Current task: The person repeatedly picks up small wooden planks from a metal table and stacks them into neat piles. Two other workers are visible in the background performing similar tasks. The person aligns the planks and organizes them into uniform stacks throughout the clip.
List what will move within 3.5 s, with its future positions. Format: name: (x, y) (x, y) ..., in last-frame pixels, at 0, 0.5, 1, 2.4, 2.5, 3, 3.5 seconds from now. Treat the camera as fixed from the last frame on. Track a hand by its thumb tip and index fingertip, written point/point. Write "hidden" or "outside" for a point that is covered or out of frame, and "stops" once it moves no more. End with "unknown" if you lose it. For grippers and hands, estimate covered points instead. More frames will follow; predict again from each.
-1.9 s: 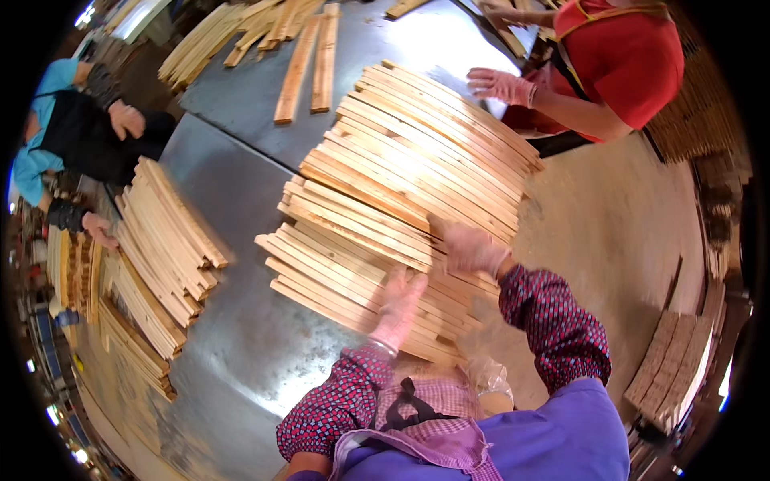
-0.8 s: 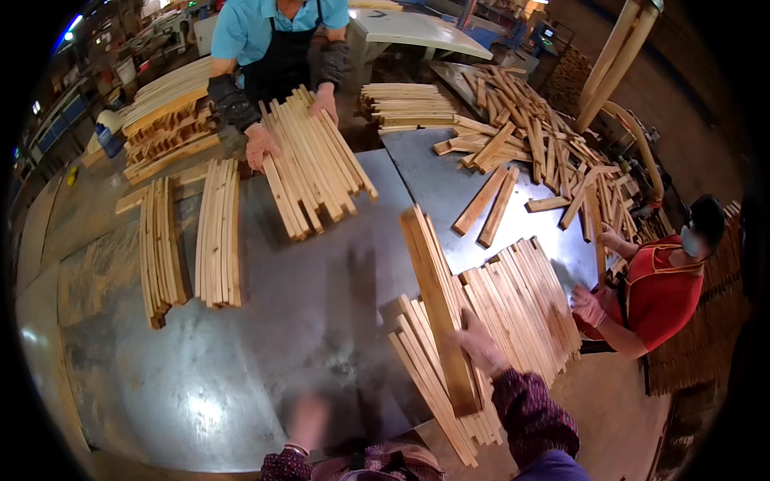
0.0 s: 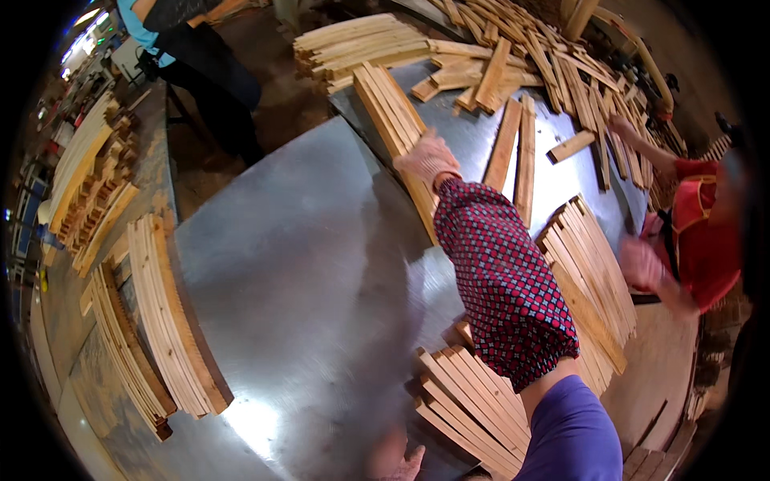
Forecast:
small bundle of wooden planks: (402, 142) (416, 151) stops
brownish wooden plank: (588, 317) (588, 317) (624, 334) (391, 156) (388, 156) (406, 158) (387, 150)
left hand: (420, 445)/(402, 432) (437, 462)/(419, 435) (474, 452)/(456, 436) (428, 265)/(399, 234) (404, 240)/(399, 223) (419, 217)/(388, 194) (421, 218)/(384, 195)
right hand: (403, 163)/(432, 141) (559, 345)/(571, 321) (592, 349)/(608, 330) (387, 233)/(395, 224) (395, 235)/(403, 227) (445, 248)/(444, 238) (424, 246)/(419, 241)

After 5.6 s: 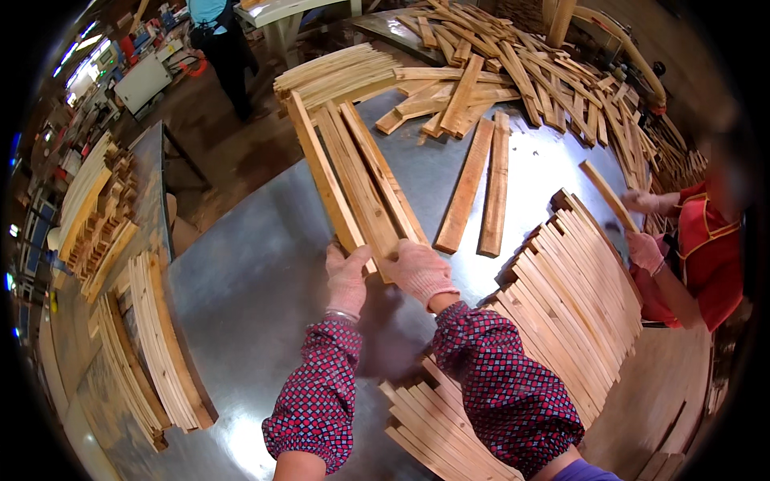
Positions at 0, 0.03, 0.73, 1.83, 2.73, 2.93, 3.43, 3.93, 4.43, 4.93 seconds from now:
small bundle of wooden planks: (366, 186) (367, 188) (365, 187) (246, 383) (120, 397) (121, 395) (121, 387) (114, 390) stops
brownish wooden plank: (328, 183) (331, 186) (339, 194) hidden hidden hidden hidden hidden hidden hidden
wide batch of pale wooden planks: (457, 418) (457, 418) (457, 418) (457, 418) (457, 418) (457, 418) (457, 418) (457, 418) (480, 428) (447, 422)
left hand: (367, 248)/(349, 232) (369, 248)/(349, 233) (378, 246)/(348, 234) (283, 442)/(250, 422) (137, 409)/(133, 400) (135, 405)/(129, 398) (137, 408)/(126, 400) (213, 461)/(184, 450) outside/(433, 471) (360, 449)/(369, 433)
right hand: (381, 260)/(399, 257) (382, 259)/(400, 256) (396, 221)/(419, 215) (282, 414)/(299, 405) (138, 435)/(129, 410) (143, 430)/(132, 406) (162, 472)/(147, 450) outside (582, 407)/(567, 409) (510, 456)/(495, 452)

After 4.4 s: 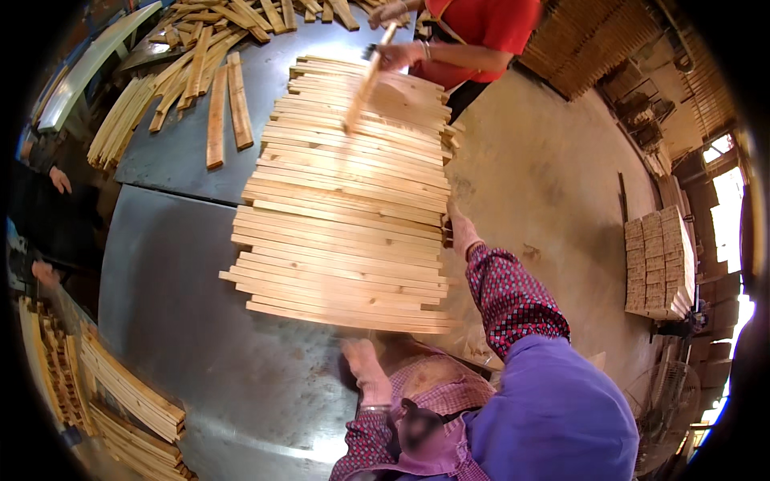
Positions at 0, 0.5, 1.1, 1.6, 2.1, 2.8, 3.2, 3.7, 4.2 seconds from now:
wide batch of pale wooden planks: (343, 265) (313, 281) (303, 287) (305, 288) (301, 290) (295, 283) stops
pair of wooden planks: hidden hidden hidden (317, 255) (268, 232) (317, 234) (224, 288) (152, 295) (170, 155)
left hand: (372, 344)/(358, 333) (268, 341)/(278, 331) (249, 291)/(223, 287) (323, 256)/(271, 247) (289, 245)/(250, 244) (363, 258)/(314, 254) (304, 326)/(275, 317) (213, 307)/(194, 297) (276, 351)/(264, 354)
right hand: (446, 200)/(440, 212) (418, 280)/(408, 287) (398, 332)/(396, 327) (407, 341)/(401, 324) (404, 317)/(402, 313) (423, 312)/(414, 305) (415, 285)/(407, 282) (271, 348)/(257, 313) (198, 167)/(202, 157)

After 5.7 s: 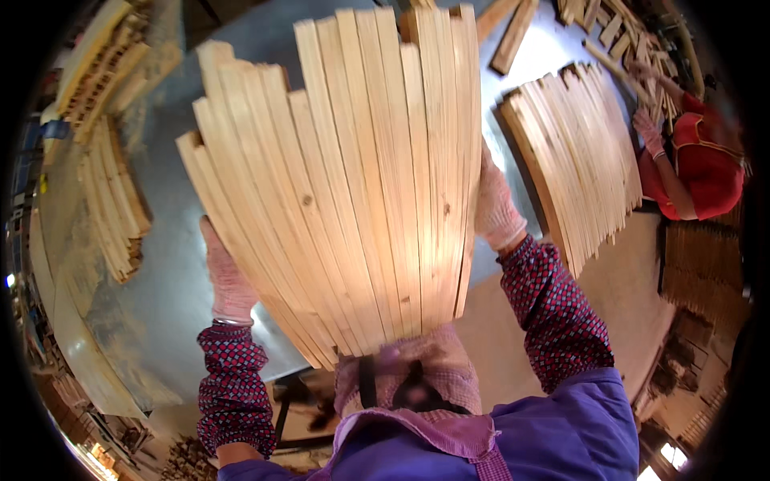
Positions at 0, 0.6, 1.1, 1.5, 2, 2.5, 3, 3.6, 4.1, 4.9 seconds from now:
wide batch of pale wooden planks: (349, 192) (246, 163) (265, 153) (265, 153) (275, 154) (276, 155) (274, 150) (264, 160) (268, 152) (265, 145)
tan wooden plank: (467, 168) (321, 162) (314, 127) (343, 135) (341, 109) (340, 110) (334, 105) hidden hidden hidden
left hand: (200, 220)/(236, 201) (188, 184)/(182, 166) (228, 185)/(191, 177) (228, 198)/(201, 194) (219, 228)/(212, 216) (279, 270)/(236, 255) (261, 254)/(233, 240) (291, 272)/(247, 253) (279, 269)/(245, 250) (305, 280)/(249, 251)
right hand: (456, 157)/(451, 128) (283, 81)/(272, 76) (293, 121)/(289, 90) (328, 116)/(355, 83) (329, 90)/(325, 80) (347, 115)/(352, 111) (336, 129)/(350, 110) (179, 90)/(185, 71) (190, 85)/(188, 85) (335, 115)/(351, 125)

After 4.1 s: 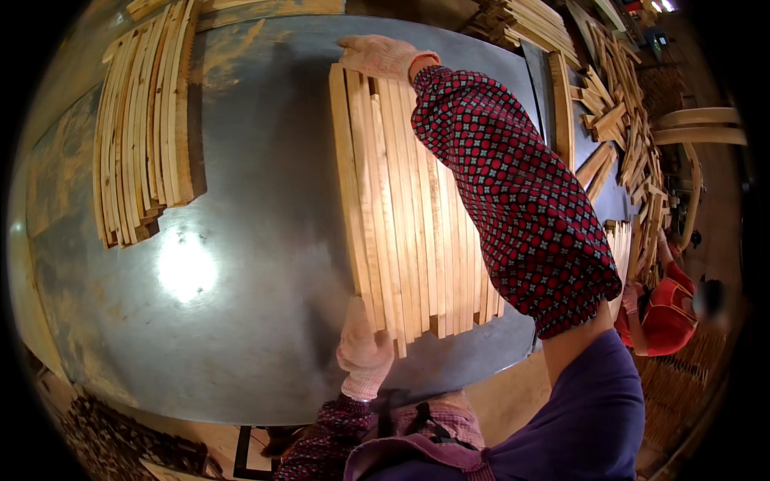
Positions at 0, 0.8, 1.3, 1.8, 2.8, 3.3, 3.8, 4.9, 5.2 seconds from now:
wide batch of pale wooden planks: (415, 204) (415, 193) (392, 121) (396, 112) stops
pale wooden plank: hidden hidden hidden hidden hidden hidden (384, 113) (256, 106) (277, 104)
left hand: (379, 326)/(357, 299) (394, 340)/(360, 302) (345, 252)/(304, 190) (383, 301)/(344, 262) (399, 366)/(382, 329) (410, 274)/(391, 256) (409, 258)/(409, 258) (299, 269)/(280, 267) (313, 280)/(276, 256)
right hand: (348, 60)/(337, 54) (488, 209)/(480, 215) (469, 153)/(467, 148) (439, 265)/(430, 265) (450, 351)/(441, 343) (463, 198)/(459, 182) (395, 24)/(390, 13) (236, 158)/(260, 111) (278, 178)/(290, 155)

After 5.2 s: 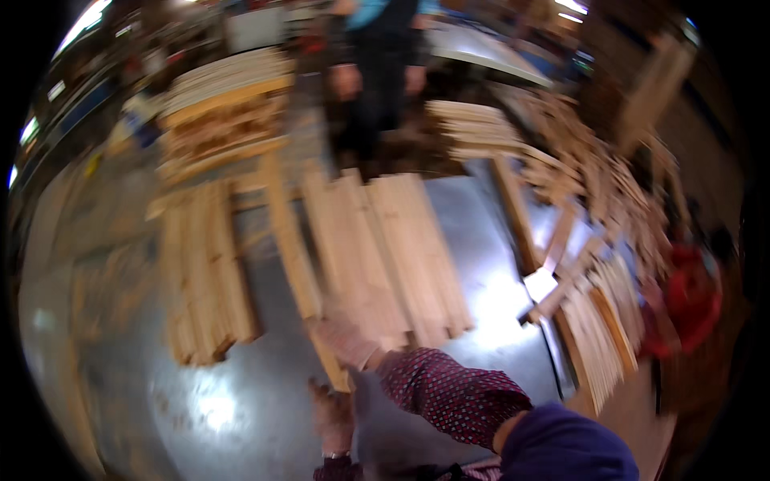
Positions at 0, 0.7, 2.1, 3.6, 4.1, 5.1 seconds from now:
pale wooden plank: (301, 274) (524, 211) (510, 212) stops
broad brown wooden plank: hidden (607, 326) (607, 326) (571, 387) (558, 386) (549, 372)
light wooden plank: hidden hidden (534, 419) (534, 419) (534, 419) (516, 424)
left hand: (349, 391)/(318, 377) (394, 440)/(380, 427) (453, 431)/(439, 414) (566, 395)/(545, 383) (550, 398)/(529, 391) (510, 419)/(497, 416)
right hand: (313, 322)/(317, 306) (525, 240)/(525, 242) (521, 370)/(519, 360) (576, 355)/(579, 347) (578, 365)/(578, 355) (568, 391)/(578, 358)

